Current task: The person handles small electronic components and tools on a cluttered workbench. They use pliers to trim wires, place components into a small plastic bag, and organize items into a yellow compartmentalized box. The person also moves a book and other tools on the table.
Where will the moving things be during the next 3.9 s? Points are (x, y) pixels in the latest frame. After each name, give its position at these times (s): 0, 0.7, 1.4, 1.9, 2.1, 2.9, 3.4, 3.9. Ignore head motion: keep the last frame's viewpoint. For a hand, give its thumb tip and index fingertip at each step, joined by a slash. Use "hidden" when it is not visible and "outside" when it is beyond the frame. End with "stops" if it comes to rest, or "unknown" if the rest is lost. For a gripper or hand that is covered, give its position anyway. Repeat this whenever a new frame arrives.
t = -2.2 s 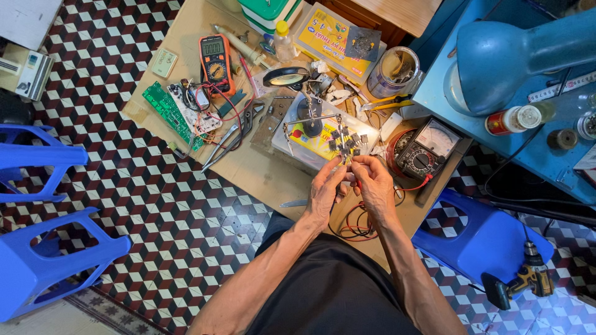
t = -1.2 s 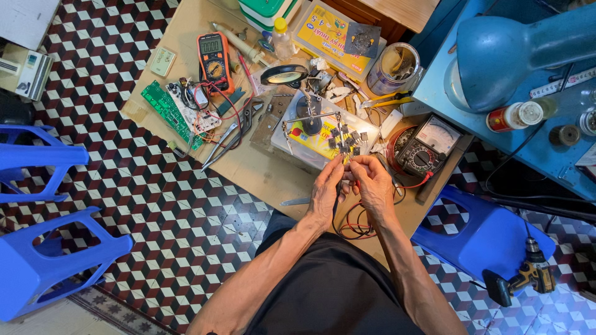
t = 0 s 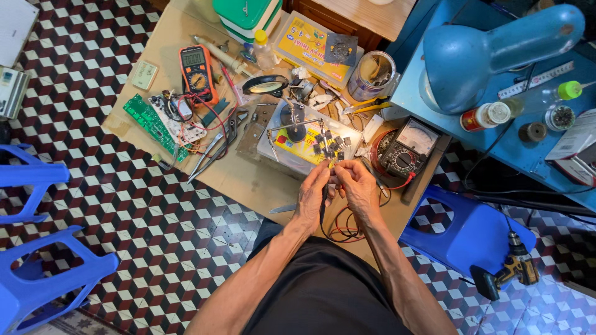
red-handled pliers: hidden hidden hidden (365, 181) (365, 181) (373, 193) (379, 193) (380, 197)
small black transistor: hidden (324, 160) hidden hidden hidden (338, 154) (346, 151) (360, 155)
red multimeter probe: (341, 190) (334, 190) (348, 177) (358, 192) (363, 217) stops
black multimeter probe: (325, 194) (314, 208) stops
left hand: (326, 172)/(330, 162) (323, 144)/(326, 146) (327, 154)/(324, 153) (317, 161)/(317, 161) (318, 164)/(320, 163) (328, 150)/(335, 153) (342, 152)/(347, 144) (352, 156)/(355, 150)
right hand: (339, 168)/(336, 167) (331, 156)/(329, 157) (343, 174)/(340, 174) (345, 185)/(348, 185) (358, 174)/(363, 168) (369, 199)/(377, 196) (375, 194)/(381, 194) (372, 192)/(361, 193)

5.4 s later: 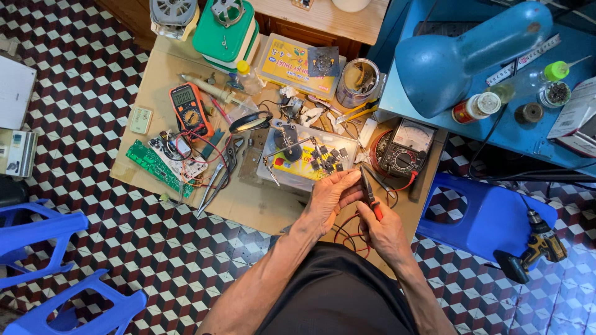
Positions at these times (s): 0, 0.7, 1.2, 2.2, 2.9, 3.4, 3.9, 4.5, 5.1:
red-handled pliers: (371, 198) (373, 199) (369, 200) (371, 202) (368, 196) (371, 196) (371, 197) (385, 187) (380, 183)
small black transistor: (358, 171) (363, 179) (359, 179) (356, 170) (355, 168) (357, 168) (360, 170) (366, 149) (367, 128)
left hand: (352, 174)/(359, 172) (354, 181)/(362, 182) (352, 180)/(359, 180) (346, 172)/(352, 166) (350, 173)/(353, 167) (352, 174)/(356, 168) (355, 176)/(359, 169) (349, 149)/(354, 140) (362, 131)/(367, 124)
right hand: (361, 205)/(358, 212) (366, 206)/(361, 212) (362, 204)/(361, 205) (364, 207)/(356, 211) (362, 203)/(363, 201) (361, 203)/(366, 203) (362, 203)/(364, 204) (380, 197)/(370, 200) (379, 188)/(365, 190)

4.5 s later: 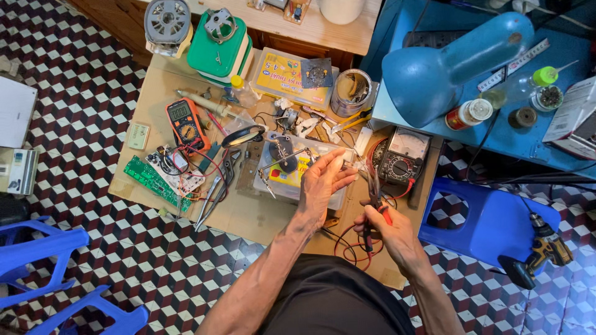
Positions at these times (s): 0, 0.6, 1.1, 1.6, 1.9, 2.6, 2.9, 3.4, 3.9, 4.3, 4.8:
red-handled pliers: (375, 196) (370, 193) (369, 190) (369, 195) (369, 196) (373, 205) (373, 206) (371, 214) (365, 217) (348, 203) (354, 203)
small black transistor: (355, 160) (354, 140) (356, 149) (359, 153) (358, 155) (362, 159) (359, 164) (360, 170) (352, 168) (344, 184) (335, 201)
left hand: (338, 161)/(343, 152) (348, 144)/(354, 135) (352, 148)/(358, 142) (354, 151)/(360, 146) (354, 153)/(359, 147) (355, 157)/(360, 151) (353, 162)/(359, 155) (354, 164)/(359, 160) (342, 172)/(351, 164) (337, 174)/(347, 173) (342, 177)/(354, 178)
right hand: (371, 207)/(362, 210) (369, 199)/(356, 201) (368, 198)/(356, 206) (369, 199)/(356, 208) (368, 202)/(357, 211) (372, 212)/(357, 216) (370, 212)/(357, 219) (372, 220)/(360, 224) (369, 223)/(351, 224) (351, 209)/(332, 211) (356, 203)/(342, 215)

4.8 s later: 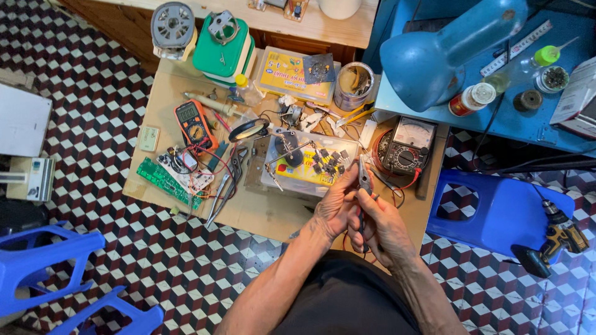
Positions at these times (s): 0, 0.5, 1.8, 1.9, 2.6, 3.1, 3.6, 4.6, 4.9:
red-handled pliers: (364, 191) (389, 210) hidden hidden hidden (373, 226) stops
small clear plastic bag: (246, 121) (246, 121) (246, 121) (246, 121) (246, 121) (245, 133) (258, 168) (364, 192) (364, 218)
small black transistor: (343, 191) (335, 207) (327, 186) (326, 199) (344, 217) (354, 239) (335, 205) hidden hidden
left hand: (351, 167)/(363, 167) (330, 203)/(330, 194) (324, 191)/(318, 188) (324, 205)/(318, 203) (227, 149)/(214, 137) (239, 130)/(236, 127) (240, 173)/(251, 180) (362, 217)/(348, 184) (364, 242)/(372, 190)
right hand: (366, 191)/(352, 203) (380, 216)/(385, 218) (337, 188)/(338, 182) (333, 192)/(326, 189) (350, 213)/(346, 208) (361, 236)/(360, 230) (343, 200)/(336, 198) (369, 206)/(371, 216) (369, 219)/(368, 228)

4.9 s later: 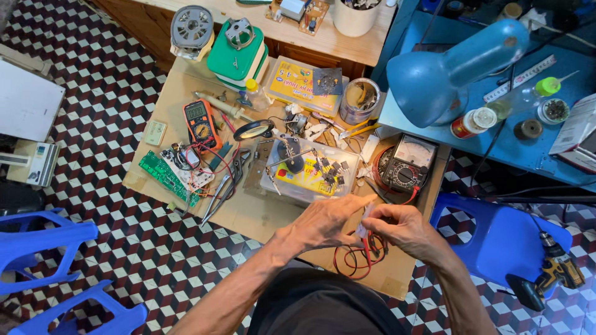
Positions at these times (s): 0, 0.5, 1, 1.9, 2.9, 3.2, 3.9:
small clear plastic bag: (363, 221) (344, 215) (332, 207) (333, 225) (323, 205) (320, 202) (308, 199)
left hand: (361, 244)/(373, 194) (355, 239)/(354, 193) (343, 225)/(335, 176) (330, 218)/(332, 199) (311, 206)/(309, 200) (315, 208)/(312, 203) (314, 210)/(312, 196)
right hand: (367, 222)/(366, 231) (352, 216)/(354, 225) (344, 198)/(339, 206) (339, 209)/(336, 215) (335, 209)/(334, 212) (339, 207)/(330, 201) (328, 210)/(324, 199)

